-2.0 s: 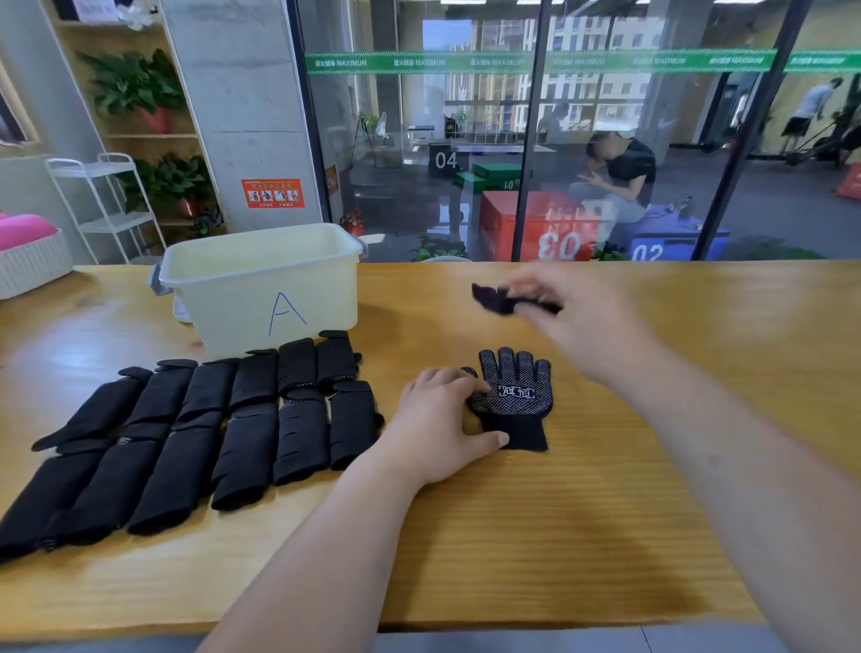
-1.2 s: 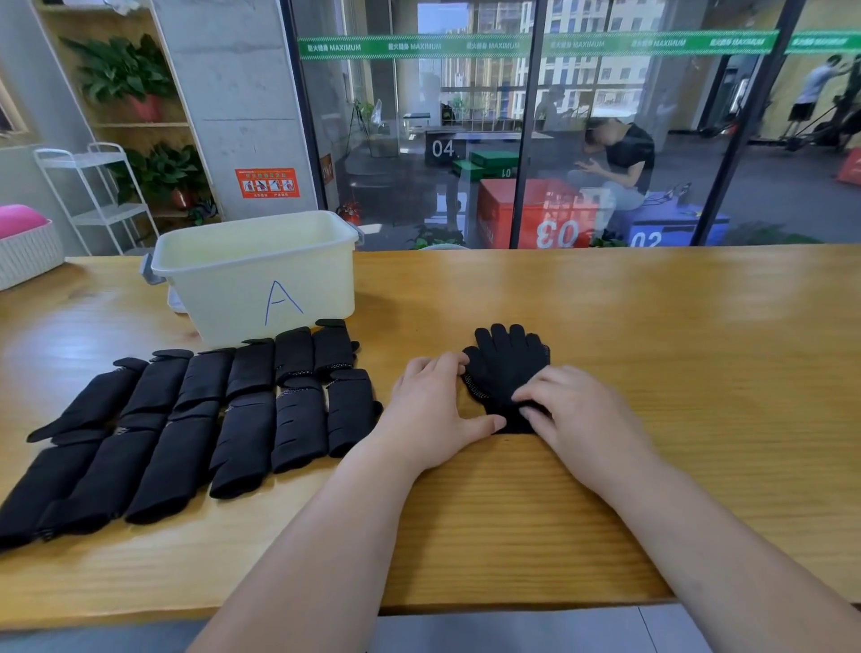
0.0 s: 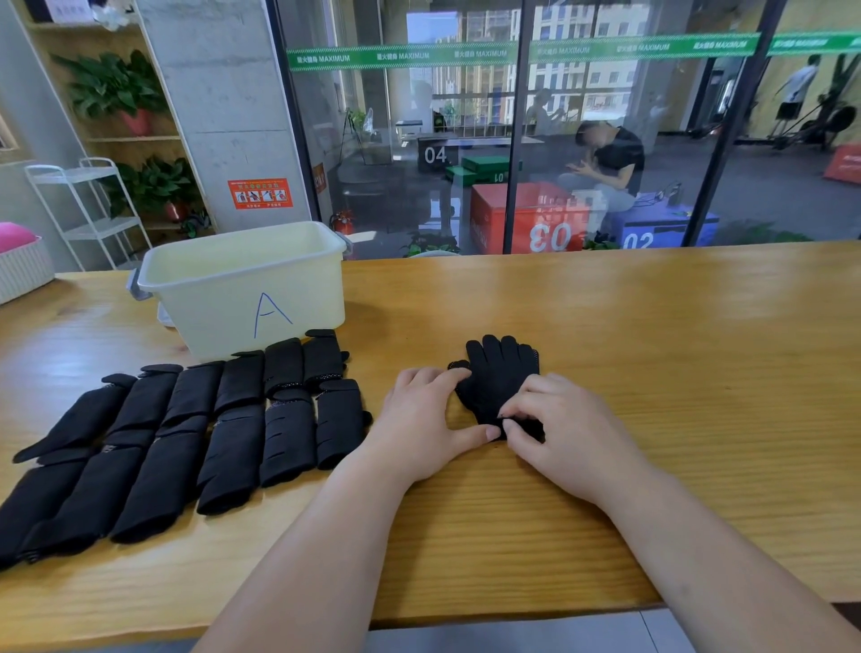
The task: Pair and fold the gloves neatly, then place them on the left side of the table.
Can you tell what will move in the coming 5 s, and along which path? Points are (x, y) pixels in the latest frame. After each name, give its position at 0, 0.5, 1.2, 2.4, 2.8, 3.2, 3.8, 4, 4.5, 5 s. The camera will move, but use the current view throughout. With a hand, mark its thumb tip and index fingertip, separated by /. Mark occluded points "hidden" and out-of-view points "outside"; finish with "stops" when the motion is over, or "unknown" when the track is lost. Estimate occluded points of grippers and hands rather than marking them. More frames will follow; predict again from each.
black knit gloves: (498, 384) (495, 381) (483, 386) (488, 379) (498, 404) (506, 407) (508, 403) (510, 401) (507, 389) (505, 383)
left hand: (498, 425)/(465, 363) (491, 403)/(468, 375) (494, 415)/(458, 372) (452, 378)/(434, 345) (461, 386)/(452, 362) (498, 417)/(483, 386) (504, 428)/(493, 393) (516, 458)/(504, 430) (494, 432)/(488, 428) (497, 430)/(489, 420)
right hand: (506, 421)/(501, 423) (503, 399)/(488, 385) (475, 367)/(493, 340) (449, 359)/(468, 330) (459, 385)/(475, 350) (509, 417)/(510, 374) (530, 424)/(521, 391) (530, 450)/(528, 429) (529, 442)/(530, 427) (527, 421)/(524, 417)

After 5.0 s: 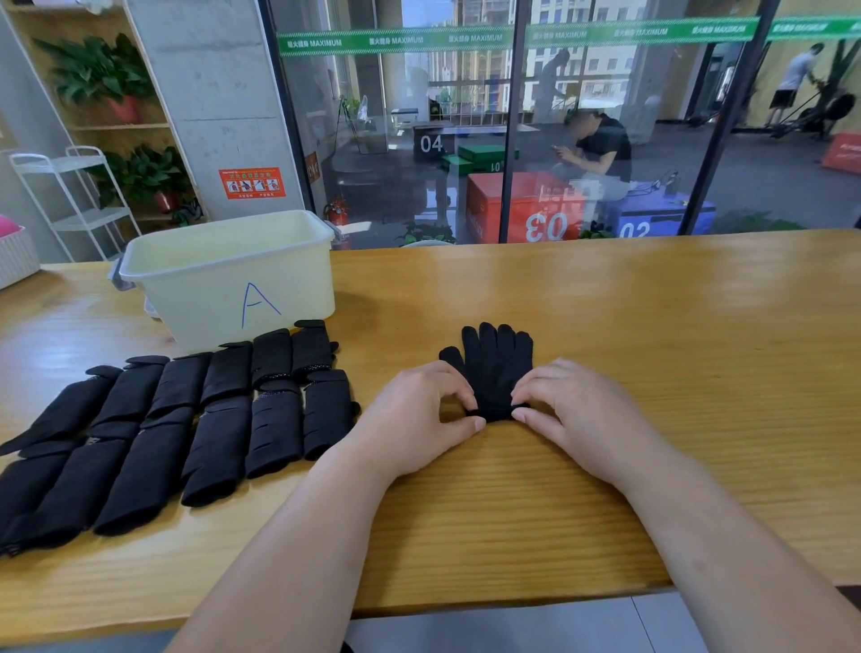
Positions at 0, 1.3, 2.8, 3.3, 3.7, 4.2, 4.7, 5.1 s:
left hand: (485, 419)/(478, 409) (479, 395)/(469, 374) (473, 390)/(468, 369) (471, 383)/(473, 368) (484, 395)/(475, 371) (469, 379)/(468, 356) (459, 365)/(454, 354) (487, 394)/(489, 369)
right hand: (516, 411)/(513, 406) (515, 388)/(524, 372) (524, 390)/(519, 374) (522, 386)/(514, 374) (527, 389)/(506, 377) (531, 393)/(521, 354) (530, 377)/(529, 357) (556, 369)/(530, 355)

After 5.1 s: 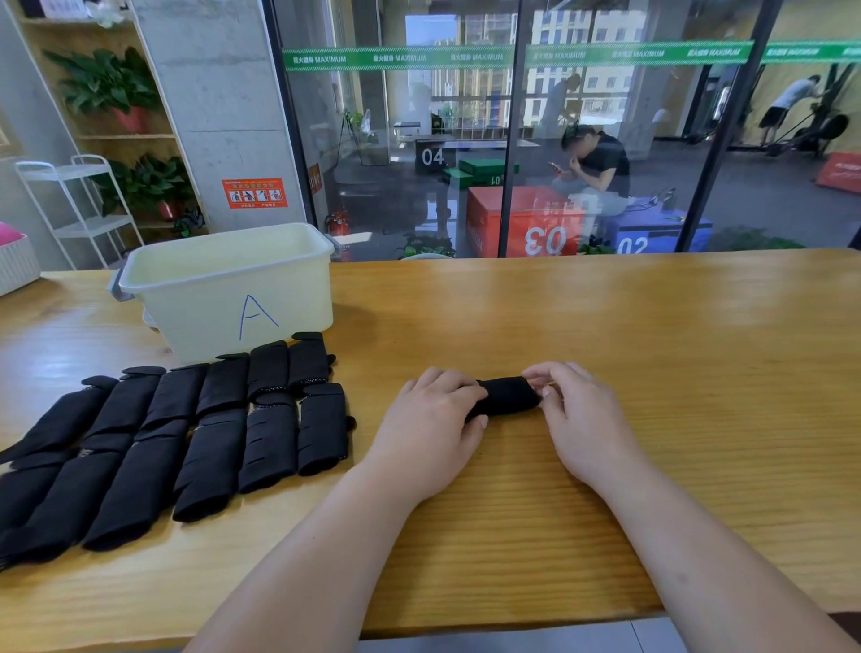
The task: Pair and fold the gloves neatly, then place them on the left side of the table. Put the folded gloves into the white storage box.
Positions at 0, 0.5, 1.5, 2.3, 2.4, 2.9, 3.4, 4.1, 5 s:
black knit gloves: (500, 396) (485, 386) (483, 405) (427, 393) (415, 392) (360, 390) stops
left hand: (483, 411)/(485, 385) (480, 420)/(472, 368) (462, 400)/(463, 377) (383, 402)/(388, 365) (357, 408)/(362, 373) (340, 427)/(332, 410) (349, 424)/(328, 393) (349, 426)/(319, 391) (176, 246)/(142, 236)
right hand: (552, 386)/(526, 372) (500, 421)/(501, 370) (509, 401)/(487, 387) (443, 408)/(432, 378) (430, 404)/(421, 375) (371, 402)/(365, 371) (380, 396)/(381, 363) (370, 407)/(383, 365) (284, 237)/(299, 228)

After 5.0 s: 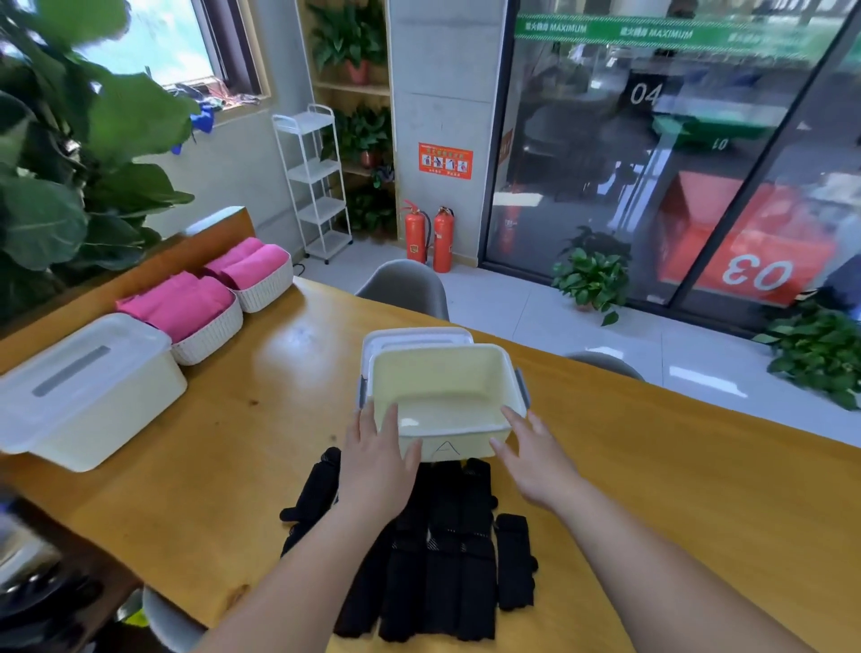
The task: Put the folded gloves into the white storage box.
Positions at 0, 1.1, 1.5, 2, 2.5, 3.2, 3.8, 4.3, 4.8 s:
black knit gloves: (514, 561) (514, 561) (514, 561) (514, 561) (514, 561) (509, 562) (513, 494) (616, 484) (671, 533)
white storage box marked A: (444, 400) (613, 441) (691, 514) (718, 557) stops
left hand: (415, 435)/(390, 400) (559, 469)/(544, 426) (613, 528)/(608, 502) (565, 552)/(566, 523) (492, 560)/(490, 522) (500, 557)/(488, 527) (513, 481)/(504, 467) (606, 467)/(599, 460) (615, 510)/(599, 481)
right hand: (493, 435)/(504, 404) (675, 511)/(701, 488) (788, 603)/(783, 598) (712, 614)/(708, 588) (514, 575)/(512, 530) (515, 559)/(528, 538) (530, 496)/(542, 474) (637, 491)/(633, 476) (687, 537)/(685, 523)

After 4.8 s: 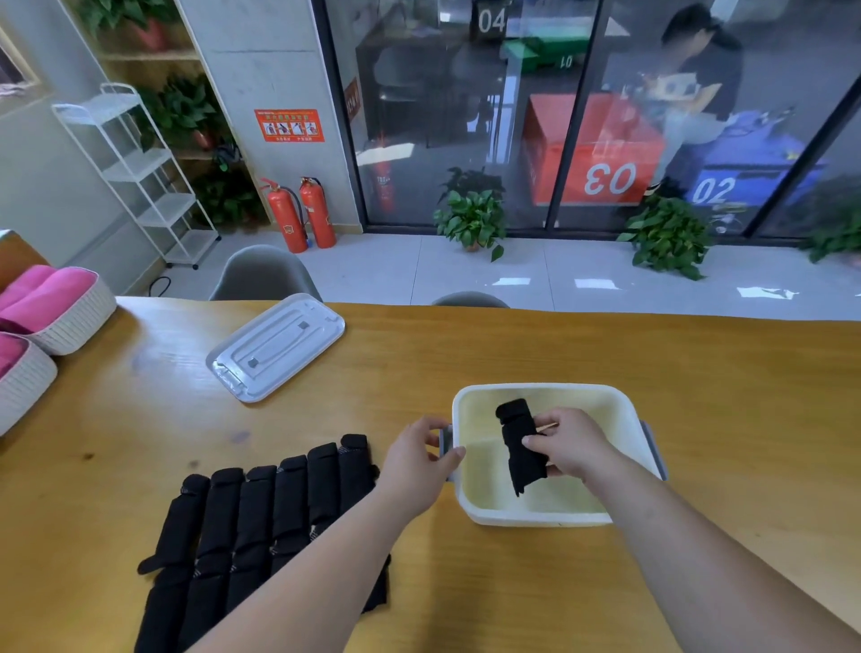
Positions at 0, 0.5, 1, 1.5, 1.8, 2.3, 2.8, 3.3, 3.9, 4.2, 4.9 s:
black knit gloves: (522, 444) (479, 472) (472, 478) (463, 481) stops
folded black glove pair: (378, 576) (378, 576) (378, 576) (378, 576) (378, 576) (361, 563) (344, 519) (427, 419) (525, 472) (502, 476) (494, 476)
left hand: (461, 444)/(448, 421) (459, 448)/(447, 425) (452, 455)/(440, 428) (384, 475)/(372, 444) (331, 532)/(323, 503) (329, 567)/(328, 534) (337, 506)/(330, 493) (414, 413)/(410, 403) (444, 438)/(428, 415) (443, 438)/(428, 418) (396, 445)/(381, 424)
right hand: (531, 444)/(530, 432) (490, 472)/(493, 467) (487, 478)/(500, 473) (412, 428)/(415, 424) (350, 519)/(359, 500) (364, 557)/(378, 547) (345, 503)/(358, 486) (436, 411)/(438, 401) (527, 460)/(530, 455) (512, 468)/(515, 463) (471, 413)/(467, 414)

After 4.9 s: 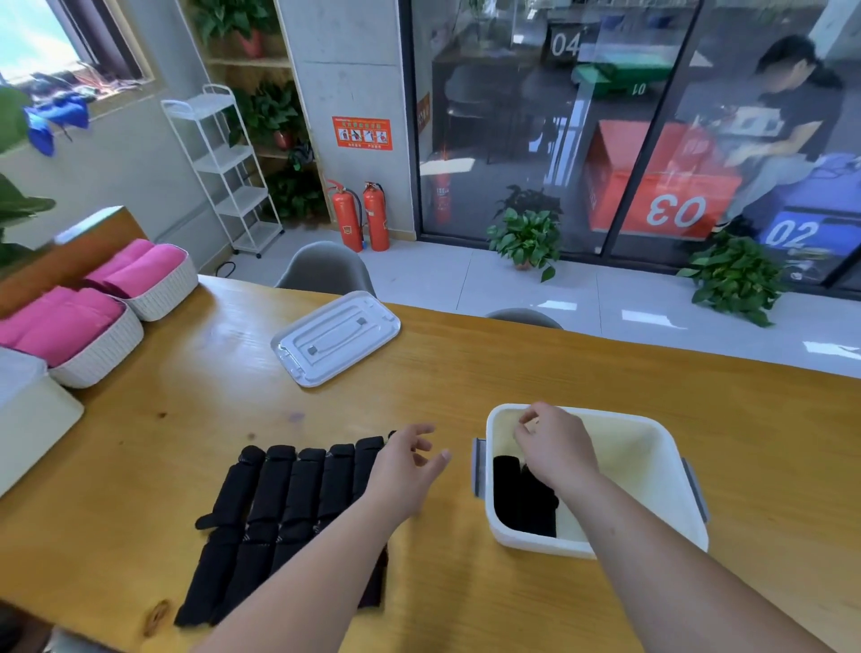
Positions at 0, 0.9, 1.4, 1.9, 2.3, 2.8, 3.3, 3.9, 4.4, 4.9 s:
folded black glove pair: (374, 572) (364, 560) (367, 563) (397, 468) (507, 427) (613, 489) (572, 501) stops
left hand: (449, 447)/(434, 425) (340, 559)/(341, 526) (348, 553)/(345, 527) (389, 461)/(383, 456) (489, 421)/(485, 415) (534, 445)/(537, 433) (522, 448)/(525, 432) (517, 438)/(515, 422) (390, 482)/(383, 464) (314, 562)/(306, 534)
right hand: (525, 427)/(520, 428) (371, 556)/(393, 534) (374, 557)/(385, 546) (405, 460)/(409, 450) (513, 424)/(519, 416) (609, 478)/(618, 474) (584, 499)/(591, 506) (568, 465)/(585, 459) (417, 458)/(424, 442) (346, 569)/(371, 533)

